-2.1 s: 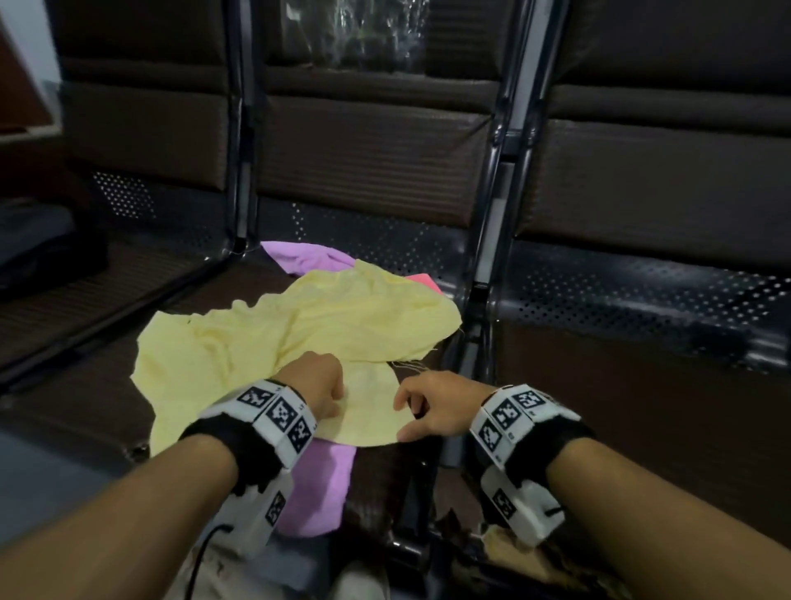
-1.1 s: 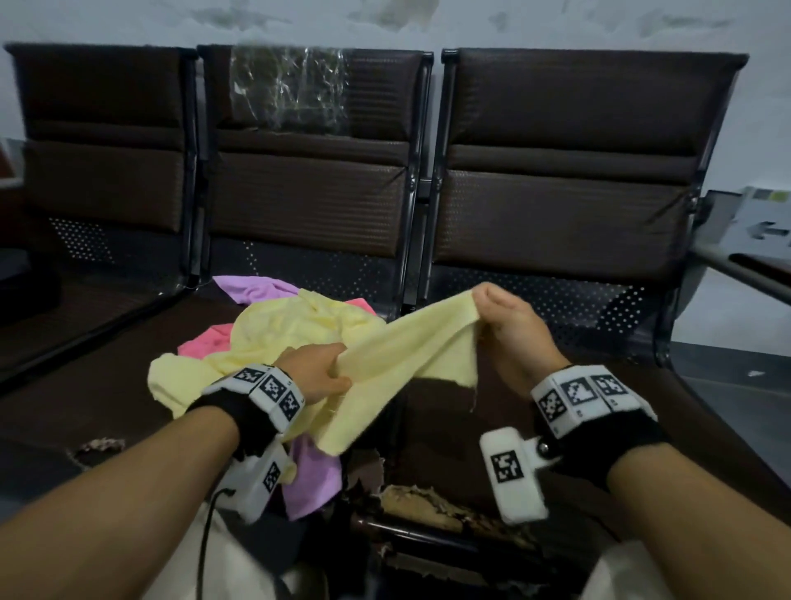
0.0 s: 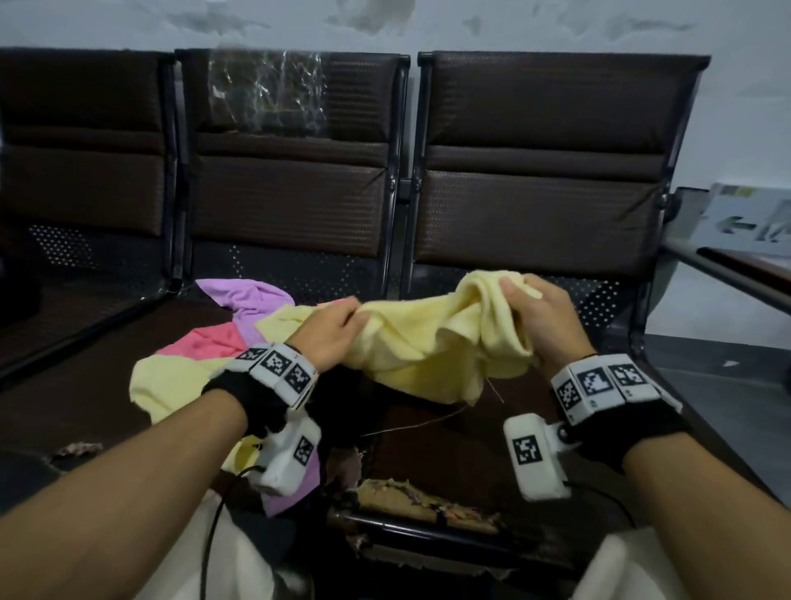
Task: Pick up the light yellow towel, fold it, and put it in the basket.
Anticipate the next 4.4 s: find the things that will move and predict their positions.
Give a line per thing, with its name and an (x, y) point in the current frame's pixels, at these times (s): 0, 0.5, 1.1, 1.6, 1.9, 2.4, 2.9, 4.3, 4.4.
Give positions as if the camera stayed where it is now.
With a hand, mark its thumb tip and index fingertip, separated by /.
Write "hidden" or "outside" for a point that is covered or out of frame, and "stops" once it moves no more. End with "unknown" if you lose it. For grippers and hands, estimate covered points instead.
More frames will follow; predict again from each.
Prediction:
light yellow towel: (426, 343) (452, 381) (486, 338) (469, 399) (472, 407) (451, 398) (446, 383) (446, 346) (446, 354)
left hand: (369, 309)/(358, 326) (453, 295)/(449, 319) (385, 364)/(375, 369) (421, 361)/(399, 367) (423, 370)/(428, 370) (435, 350)/(414, 376) (439, 332)/(444, 342) (417, 275)/(426, 292) (419, 269)/(428, 287)
right hand: (500, 279)/(493, 296) (487, 325)/(482, 322) (544, 256)/(521, 263) (507, 333)/(502, 347) (509, 373)/(517, 381) (453, 464)/(486, 456) (488, 331)/(467, 325) (515, 286)/(509, 279) (501, 290)/(491, 286)

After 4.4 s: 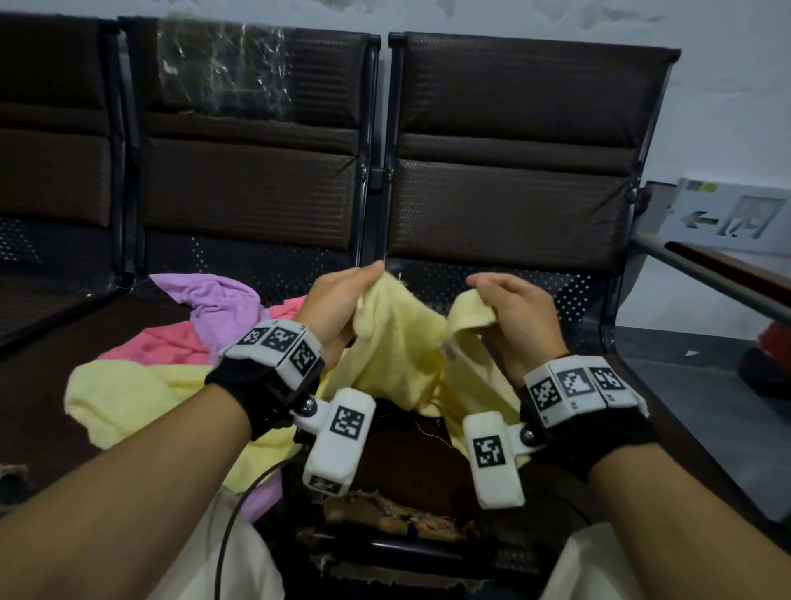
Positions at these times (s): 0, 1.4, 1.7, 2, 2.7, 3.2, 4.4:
light yellow towel: (418, 355) (400, 385) (399, 379) (399, 382) (394, 387) (392, 415) (407, 425)
left hand: (387, 264)/(397, 283) (404, 317)/(407, 314) (379, 314)/(382, 307) (382, 307)/(398, 311) (316, 294)/(340, 291) (287, 314)/(309, 326) (313, 330)/(305, 333)
right hand: (475, 286)/(465, 282) (405, 320)/(405, 331) (397, 312)/(397, 315) (391, 310)/(394, 317) (403, 365)/(436, 386) (501, 427)/(517, 423) (526, 426)/(535, 425)

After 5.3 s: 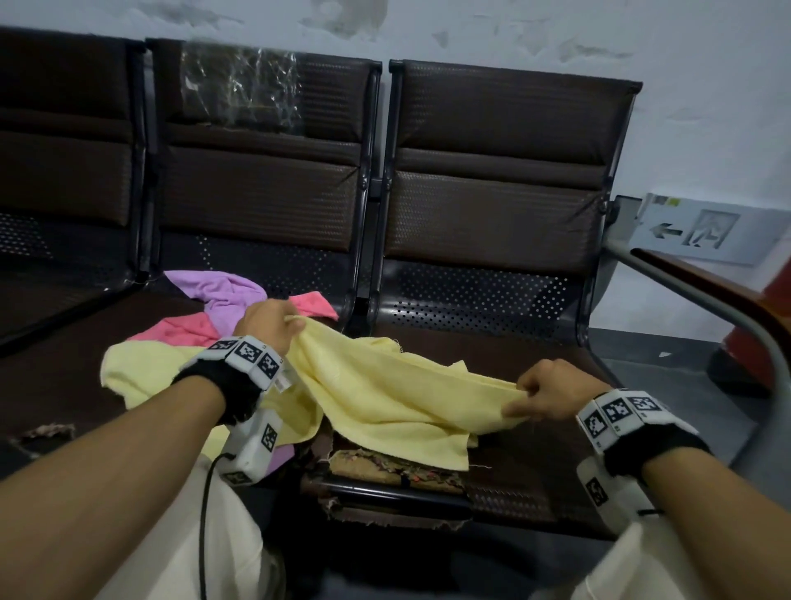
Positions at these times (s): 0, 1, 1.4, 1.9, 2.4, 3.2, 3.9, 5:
light yellow towel: (395, 396) (496, 284) (452, 349) (443, 377) (424, 393) (429, 393) (423, 387) (453, 309)
left hand: (296, 321)/(295, 321) (327, 112)/(327, 99) (339, 227)/(355, 235) (373, 270)/(380, 270) (400, 298)/(407, 299) (430, 322)/(435, 321) (393, 295)/(405, 294) (401, 146)/(414, 145)
right hand: (502, 405)/(525, 413) (748, 94)/(741, 101) (618, 244)/(618, 245) (542, 301)/(537, 297) (441, 340)/(437, 338) (424, 332)/(446, 315) (462, 341)/(460, 318) (525, 150)/(535, 154)

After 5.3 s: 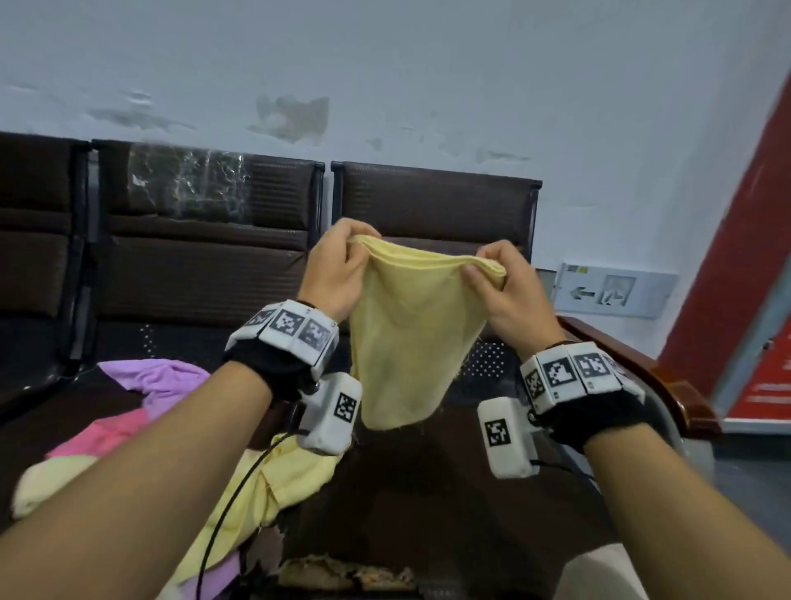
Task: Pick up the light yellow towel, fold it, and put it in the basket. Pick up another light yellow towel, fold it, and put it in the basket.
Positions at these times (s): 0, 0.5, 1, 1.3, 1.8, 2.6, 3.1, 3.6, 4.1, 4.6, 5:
light yellow towel: (414, 328) (448, 583) (423, 510) (422, 518) (429, 520) (428, 482) (435, 505) (581, 479) outside outside outside
left hand: (356, 248)/(376, 240) (383, 483)/(404, 481) (371, 442)/(386, 436) (385, 480)/(394, 473) (391, 548)/(398, 530) (383, 464)/(382, 459) (405, 505)/(391, 488) (536, 475)/(523, 451) outside/(762, 591) outside outside
right hand: (464, 267)/(473, 273) (467, 504)/(480, 497) (447, 452)/(449, 446) (435, 541)/(449, 528) (467, 529)/(465, 523) (451, 468)/(482, 501) (453, 478)/(457, 475) (584, 397)/(578, 374) outside outside outside

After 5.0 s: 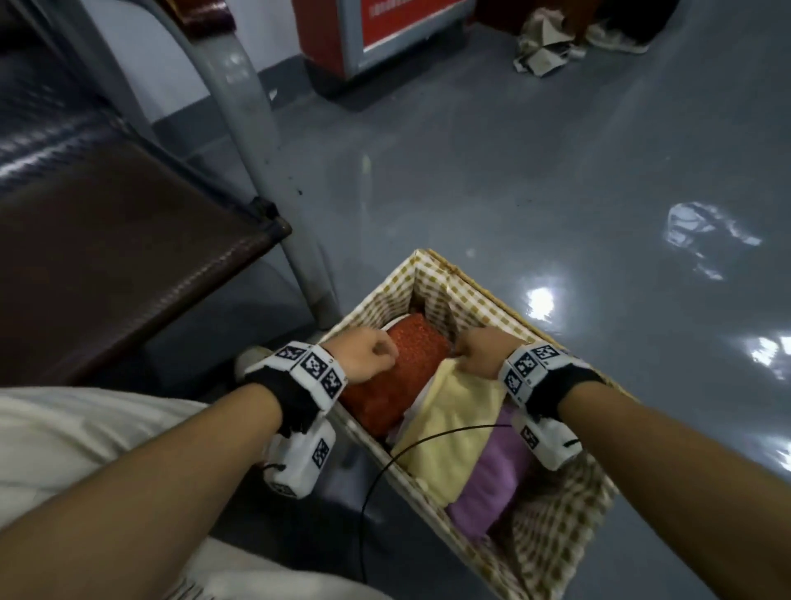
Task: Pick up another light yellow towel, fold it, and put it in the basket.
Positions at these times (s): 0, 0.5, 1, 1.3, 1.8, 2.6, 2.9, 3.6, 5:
left hand: (394, 357)/(399, 353) outside/(1, 194) outside outside outside outside outside outside outside
right hand: (456, 363)/(461, 356) (150, 199)/(158, 198) outside outside outside outside outside outside outside

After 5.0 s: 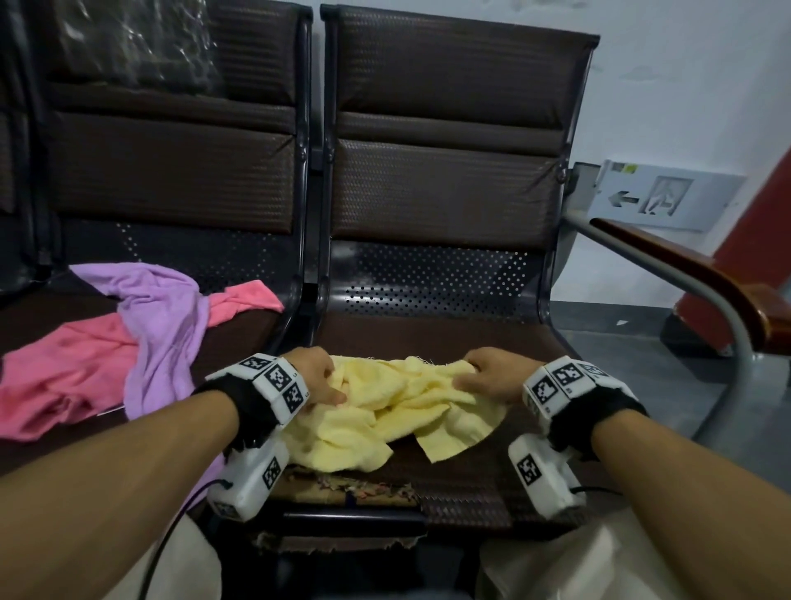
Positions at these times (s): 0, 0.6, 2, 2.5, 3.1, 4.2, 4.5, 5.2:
light yellow towel: (386, 408) (388, 391) (394, 376) (399, 390) (379, 390) (395, 341) (388, 338) (377, 352)
left hand: (348, 394)/(327, 383) (347, 304)/(348, 327) (365, 326)/(369, 337) (378, 351)/(376, 352) (357, 337)/(354, 354) (365, 311)/(358, 328) (355, 256)/(357, 280) (352, 269)/(358, 259)
right hand: (453, 379)/(457, 382) (440, 364)/(478, 393) (436, 338)/(446, 331) (485, 395)/(433, 384) (427, 412)/(442, 397) (441, 254)/(430, 265) (456, 264)/(451, 254) (409, 274)/(400, 278)

